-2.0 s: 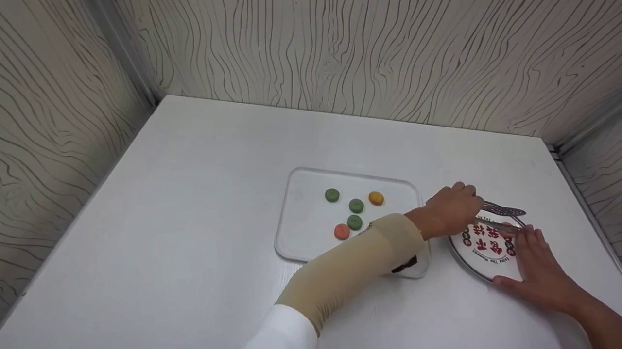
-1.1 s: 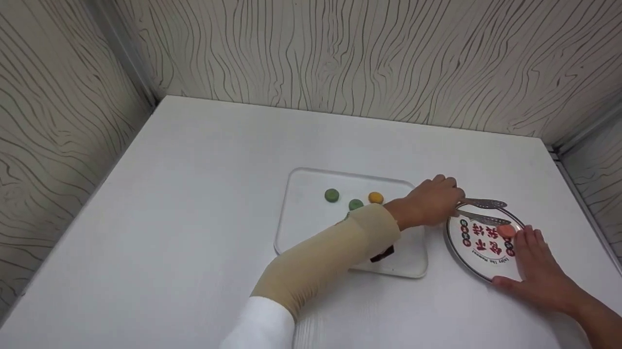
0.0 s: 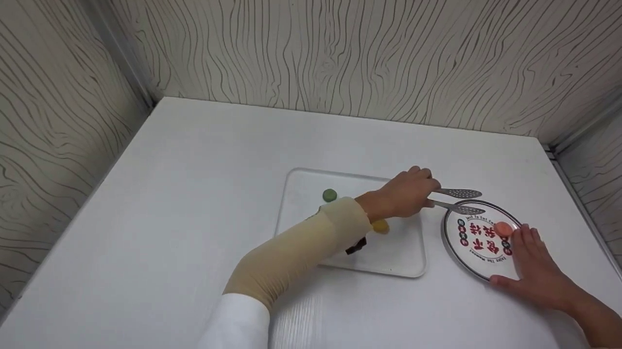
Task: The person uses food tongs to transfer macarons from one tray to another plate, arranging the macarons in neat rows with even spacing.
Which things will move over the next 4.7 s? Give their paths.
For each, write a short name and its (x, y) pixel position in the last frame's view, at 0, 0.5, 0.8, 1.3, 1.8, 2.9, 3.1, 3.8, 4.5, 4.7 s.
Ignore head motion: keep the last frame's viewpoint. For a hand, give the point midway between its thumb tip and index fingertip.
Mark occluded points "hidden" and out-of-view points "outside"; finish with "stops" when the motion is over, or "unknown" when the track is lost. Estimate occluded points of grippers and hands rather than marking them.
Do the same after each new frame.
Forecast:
metal food tongs: (446, 200) (437, 196) (426, 195) (416, 189) (410, 186) (382, 178) (375, 177) (356, 176) (341, 179) (334, 178)
left hand: (442, 207) (432, 204) (423, 203) (413, 198) (406, 196) (380, 189) (373, 189) (355, 187) (340, 190) (334, 191)

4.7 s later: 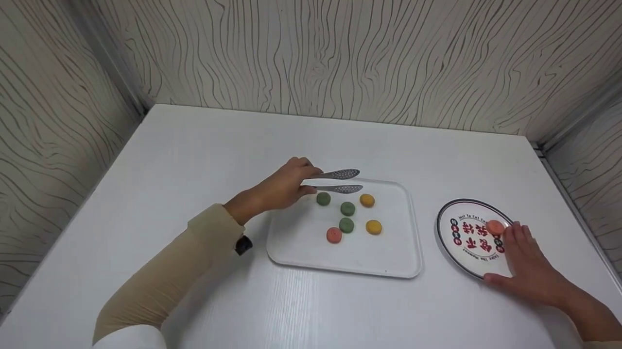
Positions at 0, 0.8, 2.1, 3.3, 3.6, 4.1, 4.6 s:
metal food tongs: (328, 181) (307, 182) (294, 192) stops
left hand: (328, 194) (309, 194) (296, 202) stops

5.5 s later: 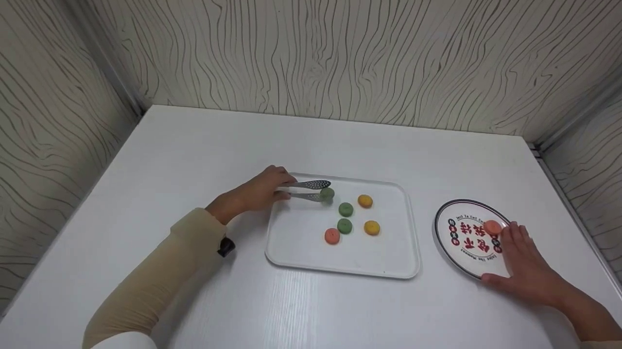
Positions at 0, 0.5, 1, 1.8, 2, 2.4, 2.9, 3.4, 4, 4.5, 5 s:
metal food tongs: (301, 190) (306, 188) (312, 186) (327, 187) (333, 187) (343, 186) (353, 186) (364, 186) (376, 187) (386, 189) (400, 192)
green macaron: (327, 194) (332, 192) (338, 191) (354, 192) (360, 192) (369, 192) (380, 193) (391, 193) (401, 194) (412, 196) (426, 200)
left hand: (301, 200) (306, 197) (312, 196) (327, 197) (332, 197) (342, 197) (352, 197) (363, 196) (373, 197) (383, 198) (396, 201)

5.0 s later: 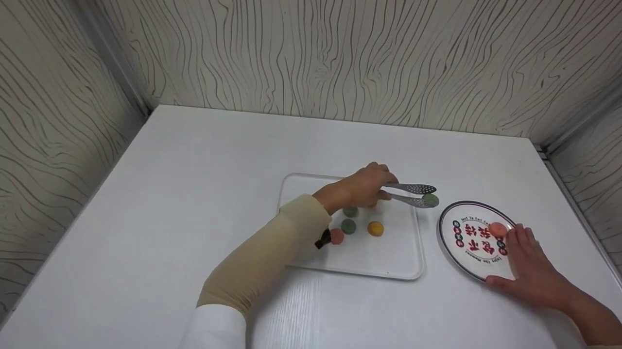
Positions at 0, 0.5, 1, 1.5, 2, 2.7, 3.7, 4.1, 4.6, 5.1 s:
metal food tongs: (404, 193) (416, 196) (427, 200) (443, 208) (455, 211) (460, 214) stops
green macaron: (431, 201) (441, 204) (452, 208) (466, 215) (477, 220) (479, 222) stops
left hand: (401, 202) (412, 205) (422, 210) (437, 217) (448, 219) (453, 221) (451, 221) (453, 223) stops

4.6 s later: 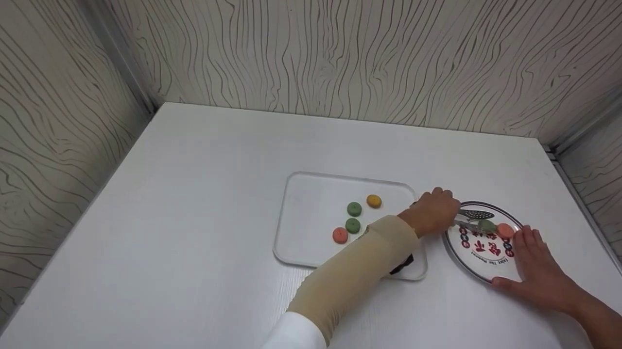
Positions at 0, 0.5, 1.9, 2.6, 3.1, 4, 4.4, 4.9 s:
metal food tongs: (468, 218) (470, 217) (477, 214) (469, 215) (460, 215) (444, 211) (437, 207) (427, 203)
left hand: (460, 225) (463, 226) (470, 222) (461, 224) (452, 224) (437, 219) (431, 217) (422, 213)

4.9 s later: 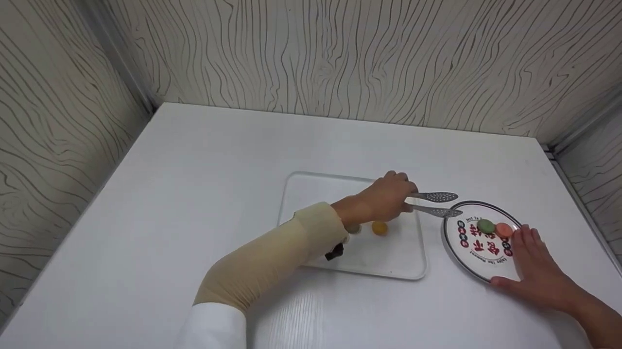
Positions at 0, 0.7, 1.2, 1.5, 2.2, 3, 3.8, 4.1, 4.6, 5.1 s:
metal food tongs: (426, 203) (404, 199) (393, 198) (388, 197) (375, 198) (360, 201) (344, 209) (338, 212) (329, 214) (317, 218)
left hand: (421, 213) (401, 210) (389, 209) (384, 208) (371, 210) (357, 213) (343, 220) (337, 223) (327, 226) (319, 229)

